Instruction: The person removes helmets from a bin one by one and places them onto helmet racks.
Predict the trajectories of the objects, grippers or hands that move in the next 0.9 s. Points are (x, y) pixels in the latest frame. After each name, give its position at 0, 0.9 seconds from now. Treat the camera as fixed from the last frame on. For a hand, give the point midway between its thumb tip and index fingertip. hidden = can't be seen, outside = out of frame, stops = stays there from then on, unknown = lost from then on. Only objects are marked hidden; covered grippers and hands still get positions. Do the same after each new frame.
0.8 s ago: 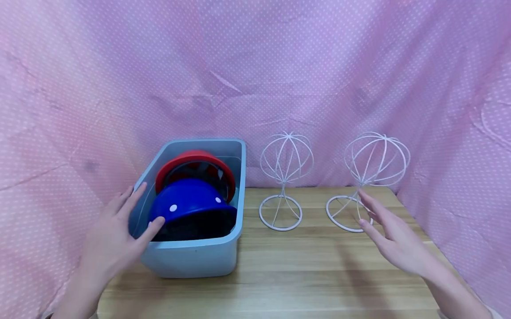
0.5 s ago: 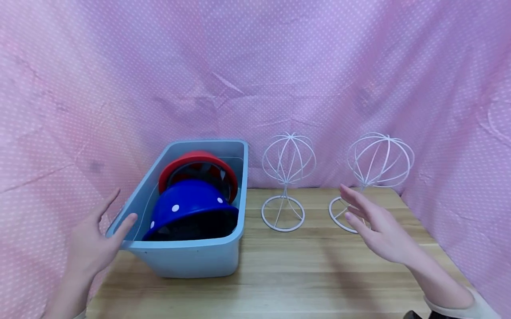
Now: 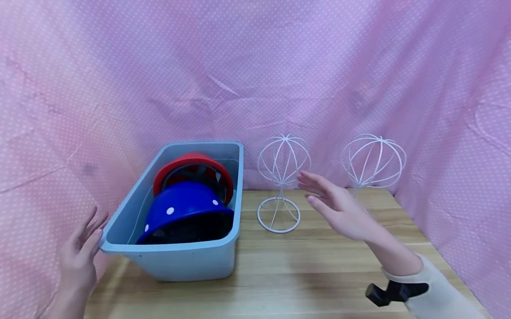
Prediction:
left hand: (92, 220) (104, 225)
right hand: (303, 187) (233, 167)

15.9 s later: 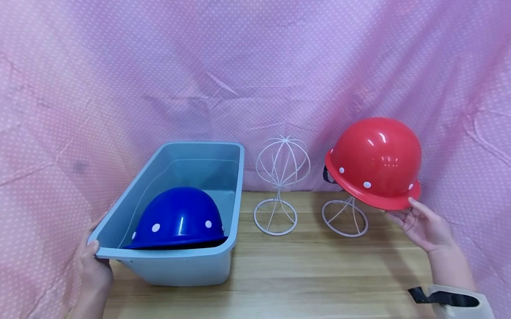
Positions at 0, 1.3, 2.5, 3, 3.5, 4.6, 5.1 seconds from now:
left hand: (94, 228) (109, 229) stops
right hand: (405, 198) (305, 233) (213, 217) (187, 231) (186, 230) (207, 189) (207, 187)

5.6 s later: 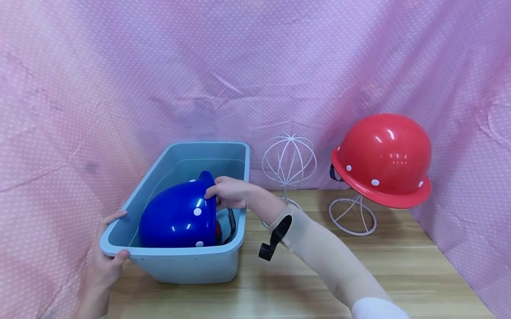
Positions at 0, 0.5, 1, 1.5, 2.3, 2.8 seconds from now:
blue hard hat: (180, 214) (189, 198) (187, 188) (199, 150) (249, 110) hidden
right hand: (197, 196) (209, 187) (213, 182) (227, 168) (259, 142) unknown

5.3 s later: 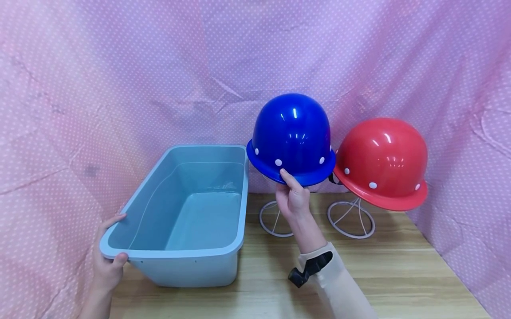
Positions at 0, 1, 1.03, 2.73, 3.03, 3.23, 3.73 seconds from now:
blue hard hat: (291, 140) (290, 146) (290, 146) (289, 158) stops
right hand: (285, 165) (283, 170) (284, 170) (281, 181) stops

